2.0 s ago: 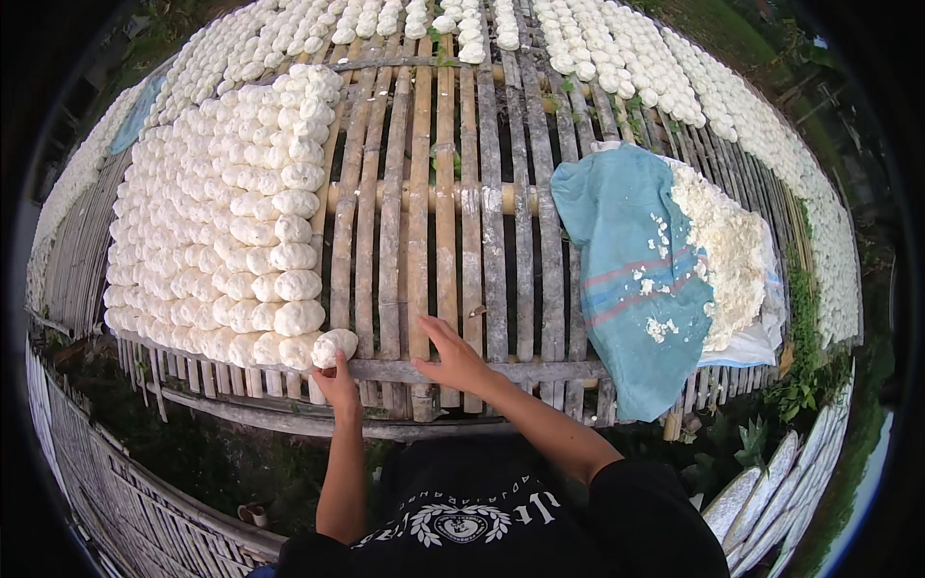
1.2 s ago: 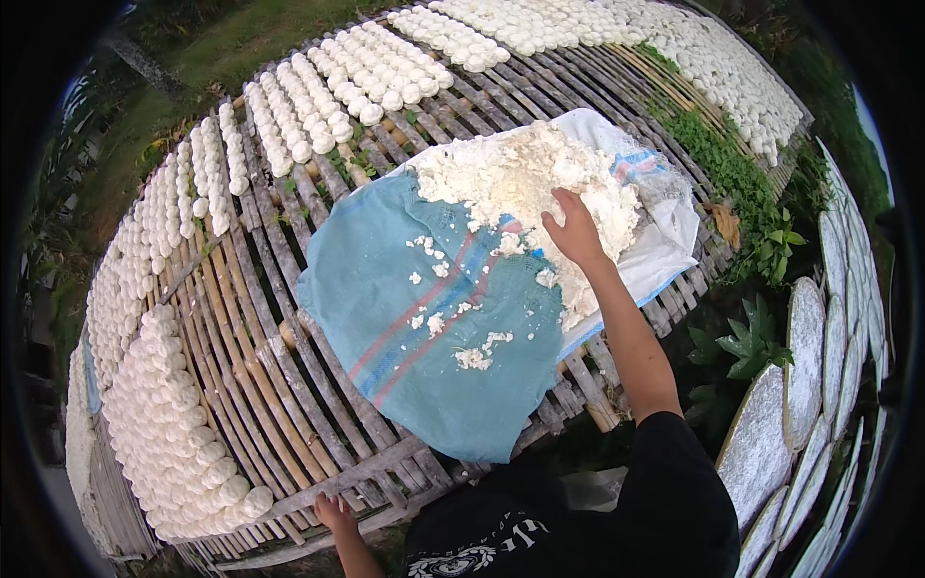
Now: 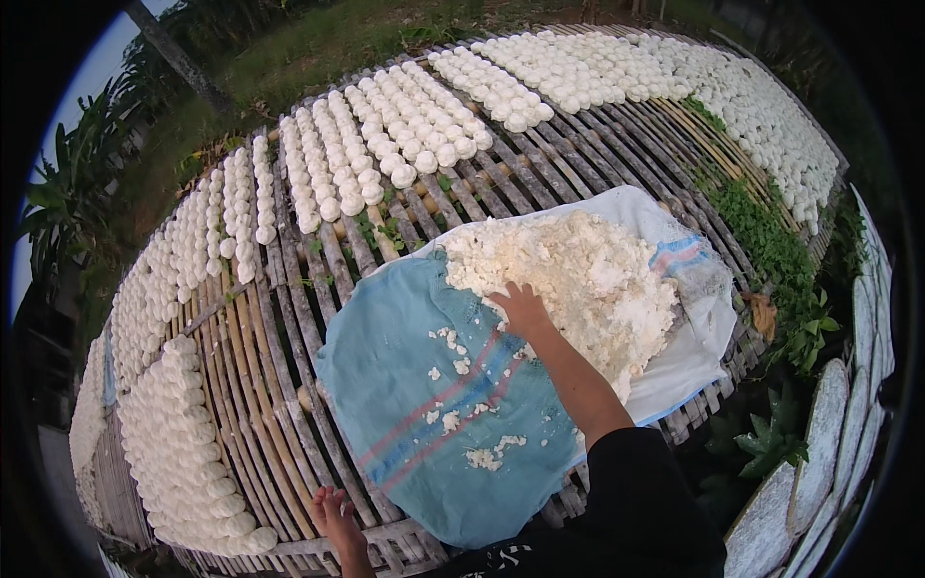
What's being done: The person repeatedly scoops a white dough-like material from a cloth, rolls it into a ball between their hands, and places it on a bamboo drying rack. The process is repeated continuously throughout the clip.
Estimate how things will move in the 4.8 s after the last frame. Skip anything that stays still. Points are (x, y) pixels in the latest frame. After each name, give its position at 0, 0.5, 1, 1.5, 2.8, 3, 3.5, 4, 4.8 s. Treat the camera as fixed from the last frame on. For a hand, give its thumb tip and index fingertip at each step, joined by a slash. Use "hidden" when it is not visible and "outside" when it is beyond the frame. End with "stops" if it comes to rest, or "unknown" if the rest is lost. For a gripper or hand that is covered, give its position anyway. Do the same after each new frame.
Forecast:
white dough ball: (517, 299) (529, 331) (489, 442) (491, 464) (468, 452) (469, 468) (457, 472) (469, 473) (471, 496)
left hand: (328, 494)/(324, 489) (463, 384)/(480, 378) (459, 425)/(479, 412) (459, 441)/(483, 421) (458, 431)/(464, 413) (455, 448)/(465, 422) (432, 439)/(474, 412) (430, 430)/(465, 407) (433, 464)/(471, 442)
right hand: (507, 329)/(493, 298) (510, 359)/(536, 302) (473, 452)/(483, 419) (471, 478)/(482, 442) (477, 450)/(475, 421) (477, 472)/(476, 447) (454, 460)/(457, 418) (459, 466)/(455, 438) (454, 504)/(463, 463)

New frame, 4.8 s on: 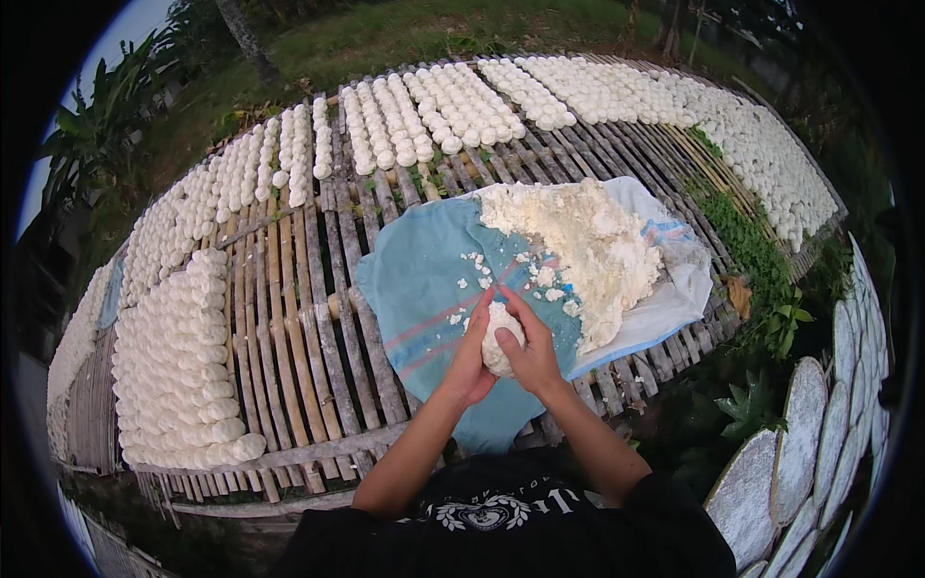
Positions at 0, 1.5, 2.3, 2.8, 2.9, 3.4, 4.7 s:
white dough ball: (500, 340) (509, 338) (504, 334) (508, 321) (501, 336) (509, 333) (487, 341)
left hand: (472, 306)/(502, 301) (475, 304)/(500, 292) (464, 303)/(501, 303) (468, 297)/(513, 302) (474, 301)/(518, 311) (473, 295)/(500, 293) (443, 307)/(489, 284)

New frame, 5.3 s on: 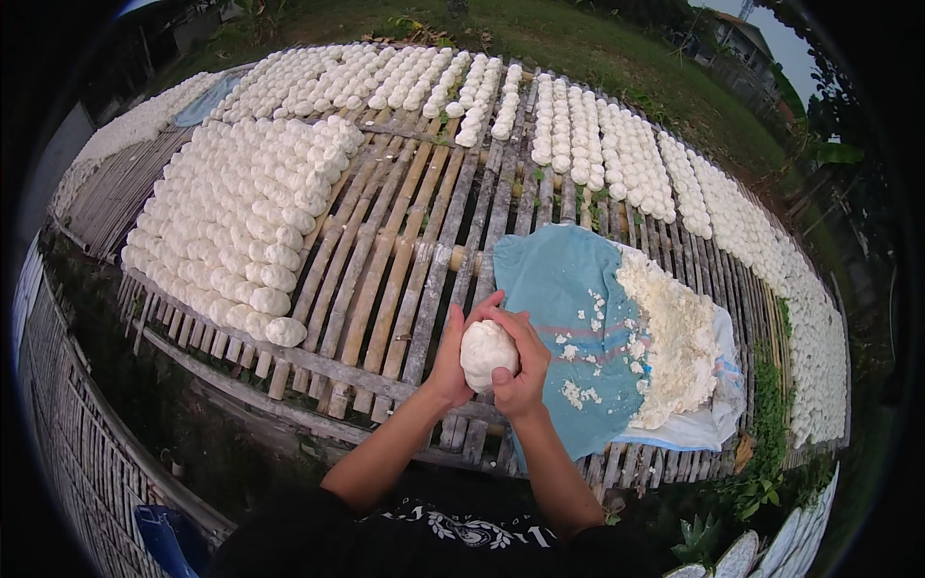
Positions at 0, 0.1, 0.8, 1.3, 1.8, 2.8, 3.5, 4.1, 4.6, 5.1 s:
white dough ball: (488, 354) (449, 336) (300, 297) (290, 308) stops
white dough ball: hidden hidden hidden hidden hidden (645, 400) (607, 374) (610, 373) (613, 372) (612, 364)
left hand: (450, 304)/(505, 296) (411, 297)/(462, 288) (297, 361)/(320, 361) (266, 397)/(282, 395) (373, 364)/(386, 370) (500, 368)/(505, 372) (584, 343)/(605, 351) (594, 338)/(611, 341) (594, 343)/(609, 343) (584, 337)/(605, 343)
right hand: (484, 358)/(494, 315) (447, 333)/(458, 298) (302, 312)/(308, 282) (294, 317)/(308, 290) (514, 375)/(522, 361) (641, 398)/(652, 397) (614, 379)/(639, 354) (608, 374)/(628, 350) (614, 370)/(635, 347) (609, 364)/(630, 344)

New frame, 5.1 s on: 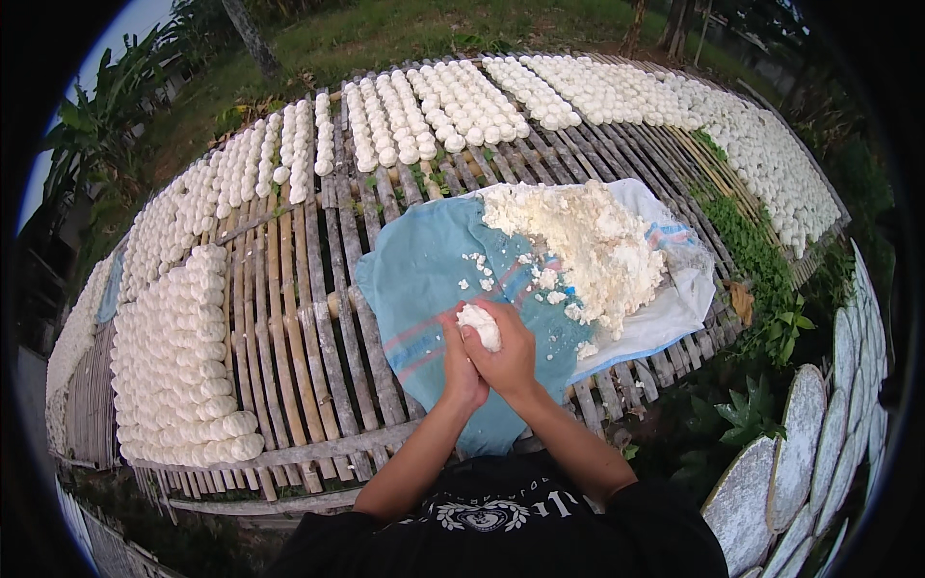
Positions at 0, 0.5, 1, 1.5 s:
white dough ball: (480, 328) (472, 342) (482, 350) (484, 326)
left hand: (437, 320)/(473, 307) (434, 318)/(474, 304) (444, 317)/(482, 305) (445, 317)/(457, 292)
right hand: (464, 335)/(478, 300) (463, 349)/(477, 312) (476, 346)/(484, 311) (483, 325)/(489, 296)

